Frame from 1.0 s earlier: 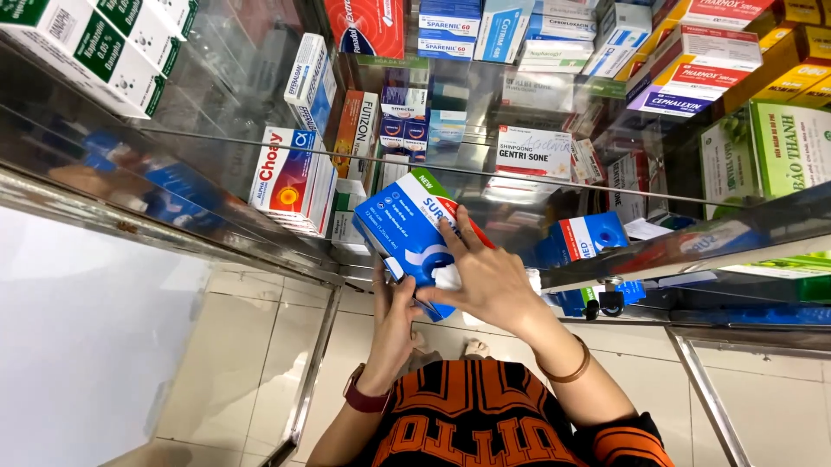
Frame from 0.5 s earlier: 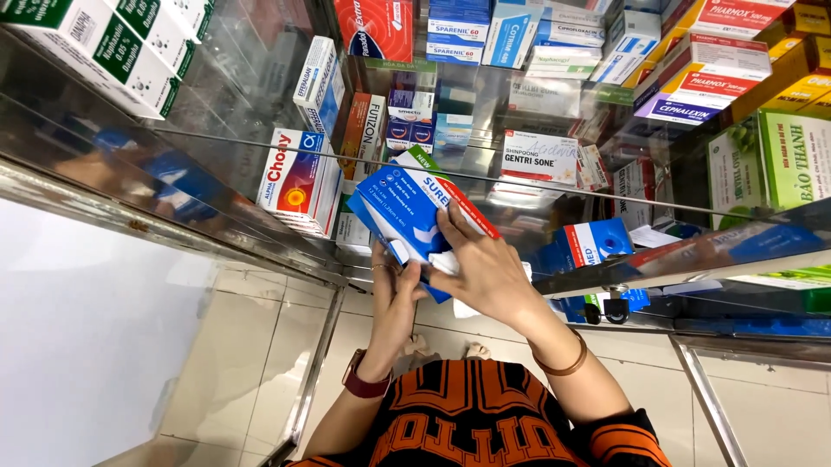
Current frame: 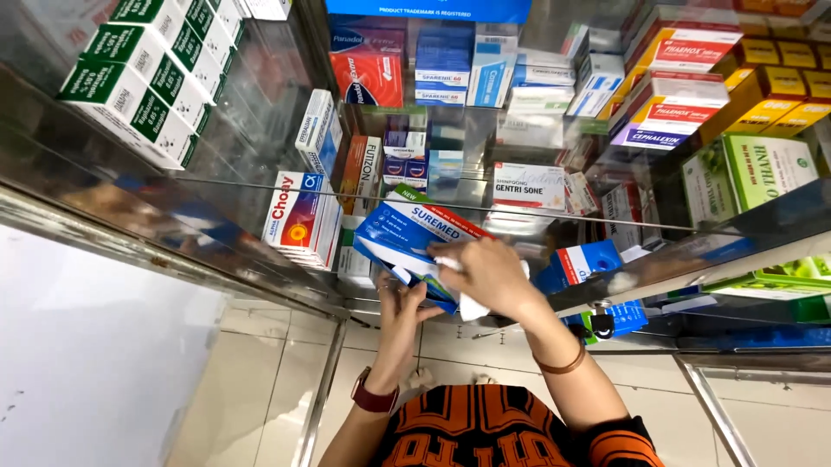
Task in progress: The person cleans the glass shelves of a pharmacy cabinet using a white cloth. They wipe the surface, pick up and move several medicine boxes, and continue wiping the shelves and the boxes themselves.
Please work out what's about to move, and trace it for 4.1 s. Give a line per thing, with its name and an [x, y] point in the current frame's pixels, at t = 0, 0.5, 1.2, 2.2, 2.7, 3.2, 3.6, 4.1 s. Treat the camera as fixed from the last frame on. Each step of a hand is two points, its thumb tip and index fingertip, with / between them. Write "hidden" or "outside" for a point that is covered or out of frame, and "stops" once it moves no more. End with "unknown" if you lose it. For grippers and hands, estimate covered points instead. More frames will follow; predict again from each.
blue and white Suremed box: [418, 246] [431, 243] [444, 240] [458, 140] [466, 147] [464, 132] [465, 151] [434, 146]
white cloth: [470, 301] [529, 279] [499, 238] [460, 258] [476, 251] [456, 251] [455, 251] [467, 237]
left hand: [419, 281]/[396, 257] [435, 291]/[407, 284] [417, 251]/[378, 216] [449, 180]/[473, 143] [457, 192]/[462, 144] [438, 178]/[444, 131] [437, 198]/[447, 158] [427, 191]/[413, 156]
right hand: [443, 271]/[438, 244] [443, 289]/[453, 255] [508, 250]/[499, 190] [459, 229]/[475, 194] [488, 222]/[520, 189] [458, 214]/[469, 192] [471, 211]/[470, 195] [498, 200]/[512, 186]

